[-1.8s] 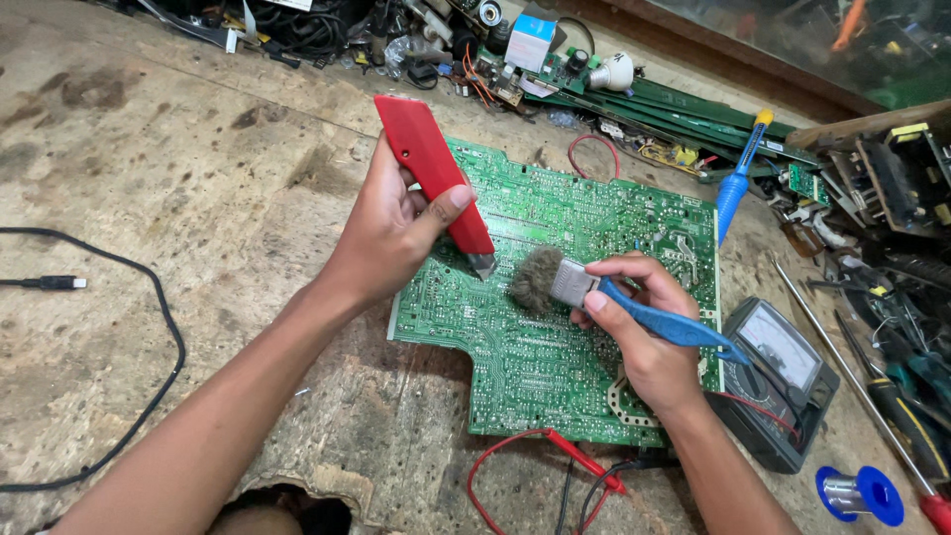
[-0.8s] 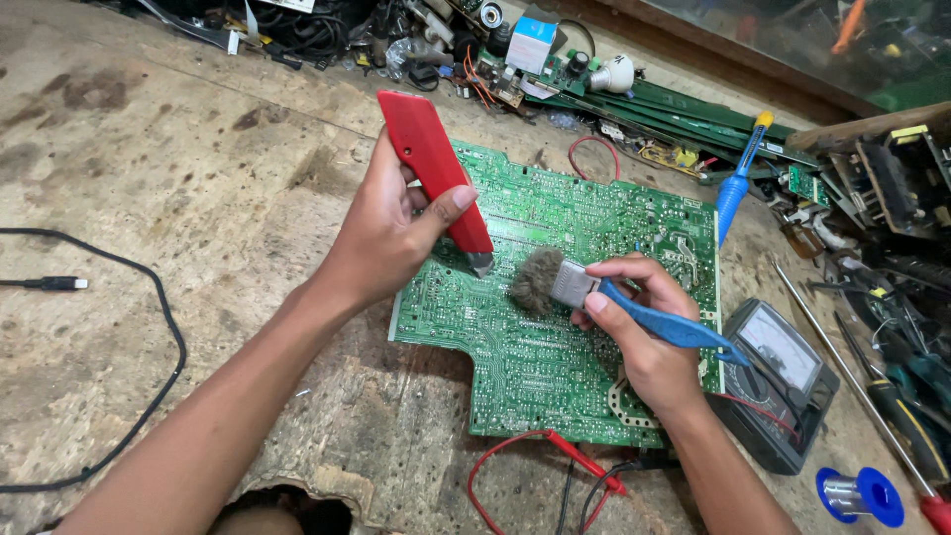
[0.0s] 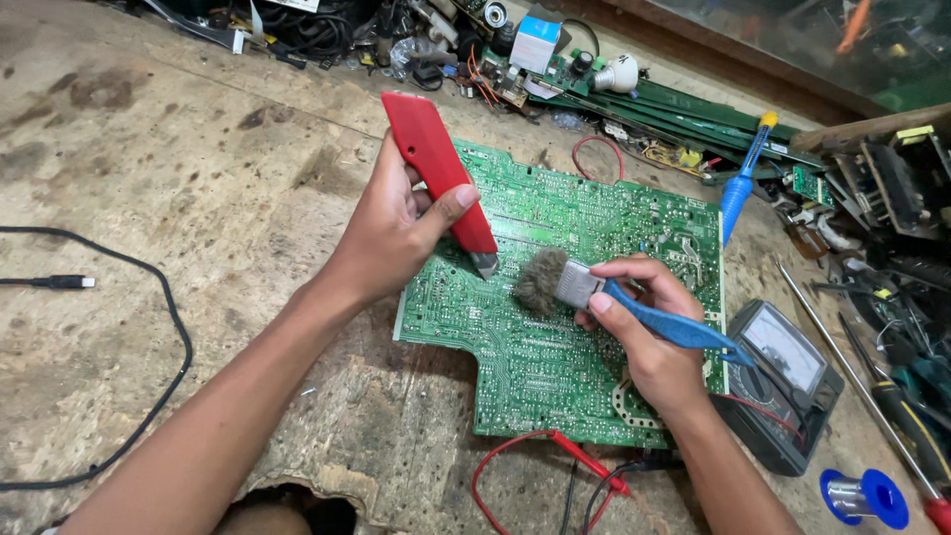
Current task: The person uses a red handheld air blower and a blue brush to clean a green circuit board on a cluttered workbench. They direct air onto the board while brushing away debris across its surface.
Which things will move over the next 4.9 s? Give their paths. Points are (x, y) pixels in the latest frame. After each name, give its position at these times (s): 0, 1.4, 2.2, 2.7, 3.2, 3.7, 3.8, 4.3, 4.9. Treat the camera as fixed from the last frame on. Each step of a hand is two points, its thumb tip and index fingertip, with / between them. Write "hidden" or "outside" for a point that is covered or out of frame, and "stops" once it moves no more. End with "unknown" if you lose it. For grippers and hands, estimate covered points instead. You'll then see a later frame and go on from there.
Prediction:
red utility knife: (440, 177) (442, 173) (434, 178) (428, 187) (431, 190) (430, 192) (425, 186) (413, 179) (418, 182)
left hand: (465, 191)/(435, 134) (475, 179)/(443, 134) (480, 220)/(436, 161) (472, 239)/(410, 143) (472, 242)/(416, 151) (472, 243)/(409, 151) (470, 237)/(404, 147) (459, 228)/(393, 140) (463, 230)/(398, 143)
right hand: (598, 297)/(597, 274) (620, 280)/(613, 258) (607, 287)/(598, 268) stops

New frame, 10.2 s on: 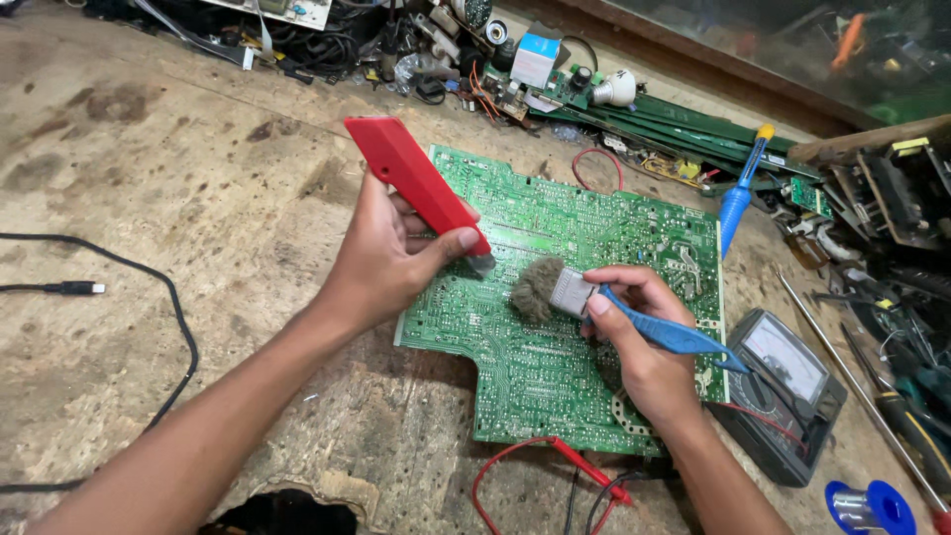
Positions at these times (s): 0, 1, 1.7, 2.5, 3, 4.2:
red utility knife: (419, 189) (417, 187) (421, 191) (390, 182) (415, 192) (406, 230)
blue-handled brush: (624, 312) (624, 311) (623, 311) (561, 321) (665, 285) (649, 296)
left hand: (465, 241)/(408, 164) (461, 237)/(404, 161) (470, 243)/(416, 172) (455, 213)/(390, 157) (479, 237)/(449, 187) (479, 244)/(436, 214)
right hand: (592, 297)/(590, 274) (592, 297)/(587, 276) (592, 299)/(587, 277) (530, 306)/(540, 270) (634, 271)/(633, 251) (616, 280)/(615, 256)

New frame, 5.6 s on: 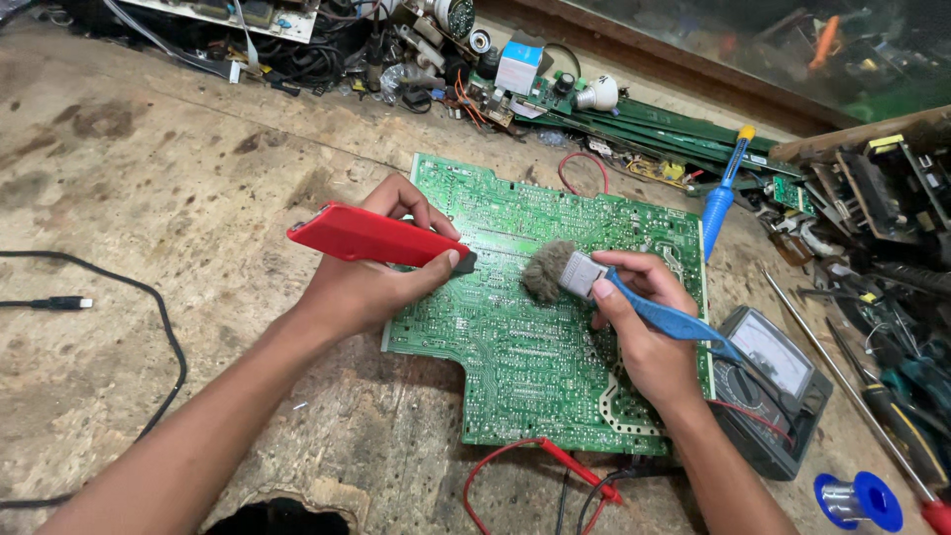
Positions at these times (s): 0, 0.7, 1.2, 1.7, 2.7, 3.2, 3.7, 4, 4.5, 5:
blue-handled brush: (630, 299) (629, 297) (630, 299) (630, 297) (630, 297) (629, 297) (630, 297) (588, 332) (572, 316) (650, 282)
left hand: (456, 256)/(427, 227) (466, 258)/(438, 233) (464, 257)/(434, 235) (460, 257)/(433, 234) (462, 260)/(436, 236) (460, 251)/(433, 228) (453, 246)/(426, 227) (447, 232)/(417, 217) (452, 233)/(419, 220) (465, 271)/(437, 245)
right hand: (599, 284)/(595, 260) (599, 284)/(596, 260) (599, 284)/(596, 260) (599, 284)/(595, 260) (599, 284)/(595, 260) (599, 284)/(595, 260) (598, 285)/(596, 259) (555, 326)/(560, 287) (551, 310)/(554, 270) (633, 266)/(627, 240)

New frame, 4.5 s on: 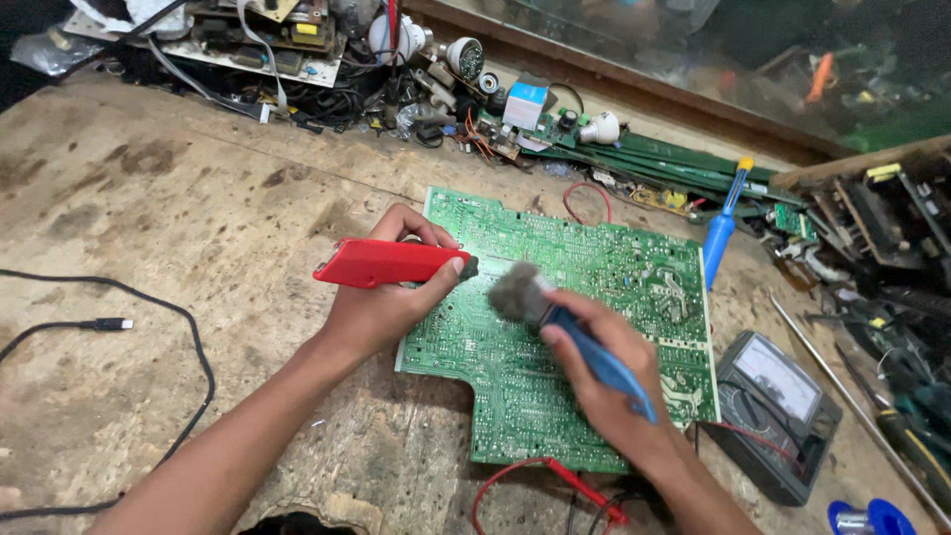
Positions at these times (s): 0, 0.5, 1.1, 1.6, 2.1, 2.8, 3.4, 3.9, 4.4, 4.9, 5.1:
red utility knife: (395, 265) (399, 275) (408, 286) (404, 283) (398, 287) (397, 286) (397, 286) (396, 285) (389, 270) (380, 252) (367, 240)
blue-handled brush: (575, 336) (651, 303) (644, 308) (642, 307) (642, 309) (640, 309) (640, 309) (638, 307) (623, 328) (557, 402) (604, 349)
left hand: (461, 258)/(431, 246) (473, 293)/(448, 269) (462, 342)/(451, 309) (460, 340)/(448, 307) (455, 344)/(447, 312) (453, 342)/(444, 314) (452, 345)/(444, 314) (452, 342)/(443, 314) (451, 317)/(441, 289) (457, 266)/(434, 243) (447, 275)/(424, 246)
right hand: (555, 330)/(558, 292) (633, 288)/(627, 264) (622, 291)/(615, 270) (622, 292)/(616, 272) (620, 293)/(614, 273) (618, 292)/(613, 271) (619, 294)/(615, 272) (619, 293)/(613, 272) (602, 316)/(598, 292) (522, 390)/(518, 359) (572, 338)/(575, 314)

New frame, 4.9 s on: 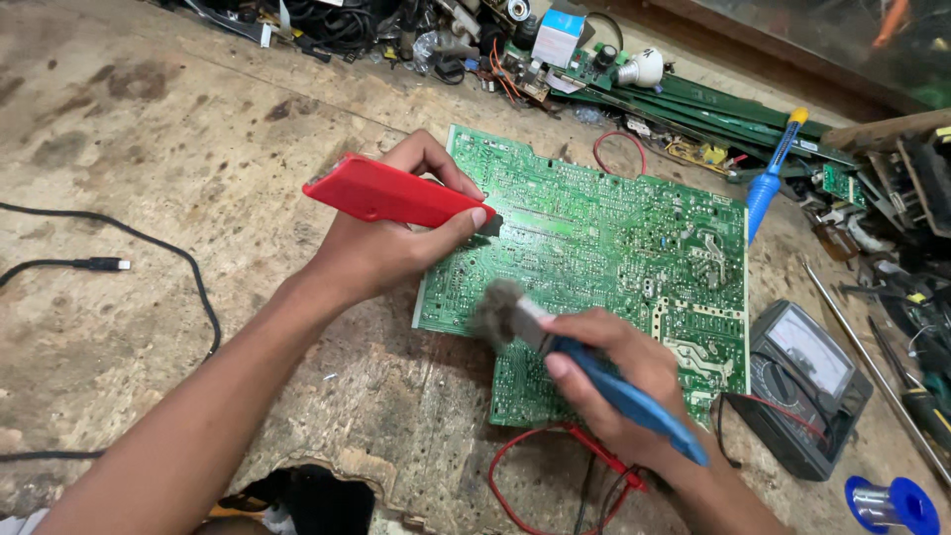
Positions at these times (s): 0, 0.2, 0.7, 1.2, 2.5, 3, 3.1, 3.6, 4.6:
red utility knife: (401, 196) (387, 181) (411, 225) (413, 227) (398, 220) (404, 223) stops
blue-handled brush: (590, 370) (643, 315) (660, 288) stops
left hand: (487, 216)/(461, 188) (477, 225)/(451, 191) (474, 288)/(463, 253) (471, 289)/(460, 255) (464, 283)/(450, 249) (466, 287)/(455, 255) stops
right hand: (551, 355)/(549, 322) (608, 302)/(613, 276) (636, 276)/(627, 254) stops

